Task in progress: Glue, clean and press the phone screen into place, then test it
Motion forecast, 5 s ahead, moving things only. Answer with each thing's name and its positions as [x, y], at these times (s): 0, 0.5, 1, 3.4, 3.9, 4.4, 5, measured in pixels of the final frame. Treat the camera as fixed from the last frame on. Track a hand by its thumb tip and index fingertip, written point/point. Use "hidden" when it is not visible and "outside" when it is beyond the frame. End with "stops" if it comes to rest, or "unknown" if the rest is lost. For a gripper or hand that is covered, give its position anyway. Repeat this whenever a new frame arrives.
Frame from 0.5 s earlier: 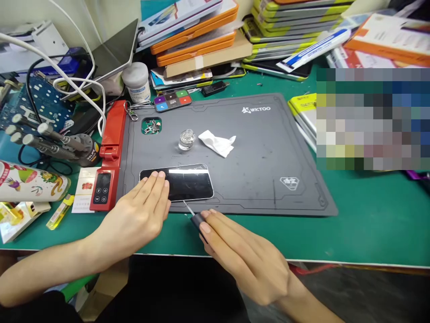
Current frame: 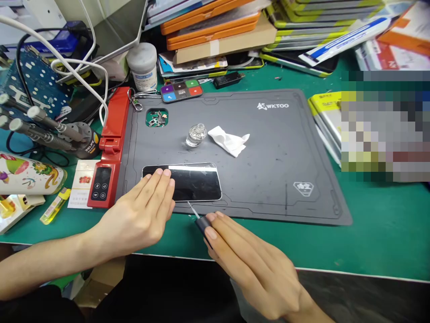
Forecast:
black brush cap applicator: [203, 224] [203, 230] [202, 228] hidden [223, 215] [218, 217] [230, 214]
left hand: [170, 203]/[176, 183] [172, 206]/[179, 184] [171, 209]/[182, 186] [175, 209]/[176, 186] [177, 213]/[173, 182] [163, 207]/[173, 184] [162, 207]/[168, 184]
right hand: [216, 240]/[208, 235] [214, 239]/[205, 237] [208, 244]/[198, 240] unknown

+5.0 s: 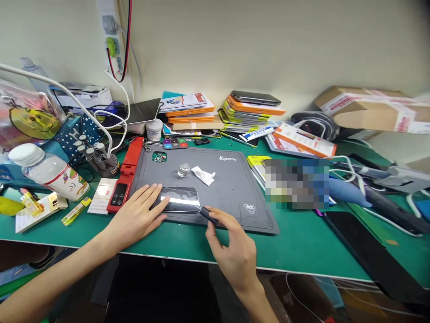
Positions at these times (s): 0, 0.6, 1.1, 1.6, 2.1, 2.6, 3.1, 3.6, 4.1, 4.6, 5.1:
black brush cap applicator: [208, 215] [207, 218] [220, 217] [202, 149] [197, 156] [190, 160] [185, 162] [185, 161] [187, 159] [186, 159] [185, 165]
left hand: [163, 214]/[169, 198] [161, 212]/[170, 198] [161, 213]/[170, 198] [158, 213]/[167, 199] [160, 214]/[166, 199] [161, 215]/[168, 199] [162, 215]/[168, 199] [164, 189]/[172, 177] [188, 163]/[186, 150] [190, 167]/[191, 143] [188, 171]/[186, 143]
right hand: [210, 223]/[208, 213] [208, 222]/[207, 208] [221, 218]/[216, 208] [206, 148]/[204, 146] [202, 156]/[194, 149] [194, 159]/[188, 152] [189, 164]/[178, 153] [181, 176]/[181, 152] [179, 174]/[180, 153] [180, 173]/[183, 150] [181, 176]/[185, 152]

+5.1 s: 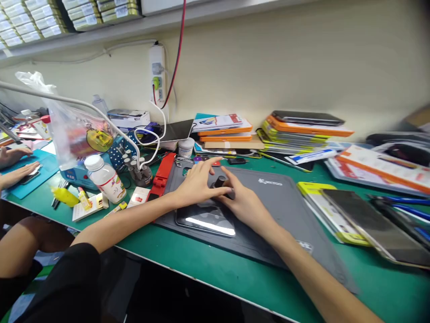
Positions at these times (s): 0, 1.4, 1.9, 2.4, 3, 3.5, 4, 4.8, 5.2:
black brush cap applicator: [220, 181] [278, 157] [270, 157] [268, 160] stops
small clear glass bottle: [218, 192] [267, 167] [259, 169] stops
white cleaning wipe: [234, 194] [234, 194] [234, 194] [235, 205] [197, 219] [213, 222] [227, 227] [225, 223] [208, 212]
left hand: [222, 188]/[221, 160] [209, 173]/[218, 168] [205, 173]/[214, 175] [220, 187]/[211, 194] [216, 181]/[210, 191] [217, 183]/[214, 189] [218, 184]/[215, 190] [216, 170]/[214, 188] [213, 170]/[213, 188]
right hand: [214, 192]/[219, 168] [255, 165]/[261, 158] [259, 160]/[264, 151] [243, 211]/[238, 209] [202, 235]/[188, 221] [216, 239]/[202, 223] [234, 242]/[221, 228] [233, 243]/[226, 226] [211, 239]/[206, 214]

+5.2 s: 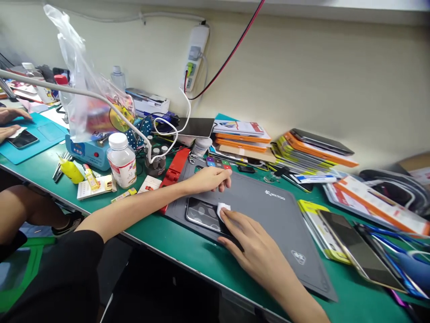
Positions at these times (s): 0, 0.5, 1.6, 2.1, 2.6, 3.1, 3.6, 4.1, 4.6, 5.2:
white cleaning wipe: [223, 211] [224, 214] [220, 223] [211, 226] [208, 210] [236, 230] [235, 223] [234, 231] stops
left hand: [233, 171]/[228, 188] [232, 173]/[229, 189] [236, 171]/[231, 187] [234, 171]/[229, 187] [229, 173]/[228, 183] [231, 171]/[220, 182] [248, 206]/[230, 207] [206, 222]/[206, 203] [205, 224]/[205, 202] [193, 213]/[187, 217]
right hand: [220, 236]/[218, 212] [215, 228]/[216, 215] [209, 228]/[214, 215] [212, 232]/[209, 216] [198, 213]/[207, 209] [239, 232]/[242, 235] [242, 240]/[237, 224] [231, 250]/[244, 224] [229, 244]/[238, 216] [228, 248]/[233, 225]

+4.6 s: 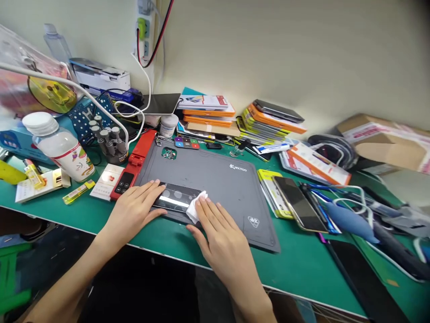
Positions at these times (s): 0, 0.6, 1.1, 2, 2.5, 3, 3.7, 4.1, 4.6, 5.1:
white cleaning wipe: [196, 206] [194, 211] [190, 207] [185, 207] [184, 208] [171, 205] [189, 208] [201, 212] [229, 203] [229, 203]
left hand: [166, 209]/[165, 188] [152, 201]/[148, 206] [155, 202]/[158, 184] [152, 198]/[159, 182] [149, 199]/[158, 182] [133, 205]/[156, 183] [153, 199]/[157, 185] [157, 202]/[160, 186] [156, 204]/[172, 195] [151, 204]/[174, 198]
right hand: [189, 225]/[195, 197] [188, 228]/[192, 206] [180, 217]/[192, 200] [178, 216]/[188, 196] [169, 221]/[185, 197] [154, 221]/[173, 199] [182, 222]/[188, 200] [207, 225]/[199, 210] [230, 210]/[239, 188] [208, 213]/[204, 200]

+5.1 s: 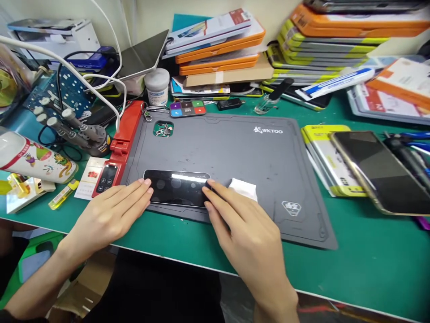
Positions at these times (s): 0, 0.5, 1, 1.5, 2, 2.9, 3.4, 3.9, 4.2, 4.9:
left hand: [137, 204]/[161, 195] [136, 202]/[162, 194] [125, 200]/[149, 193] [129, 203]/[144, 194] [132, 202]/[143, 194] [132, 198]/[146, 190] [134, 198]/[148, 191] [131, 198]/[146, 191] [140, 200]/[144, 166] [144, 197]/[157, 166]
right hand: [211, 208]/[204, 191] [209, 210]/[203, 191] [207, 212]/[199, 192] [205, 211]/[199, 194] [201, 209]/[200, 192] [191, 202]/[189, 177] [191, 202]/[187, 174] [191, 202]/[188, 170] stops

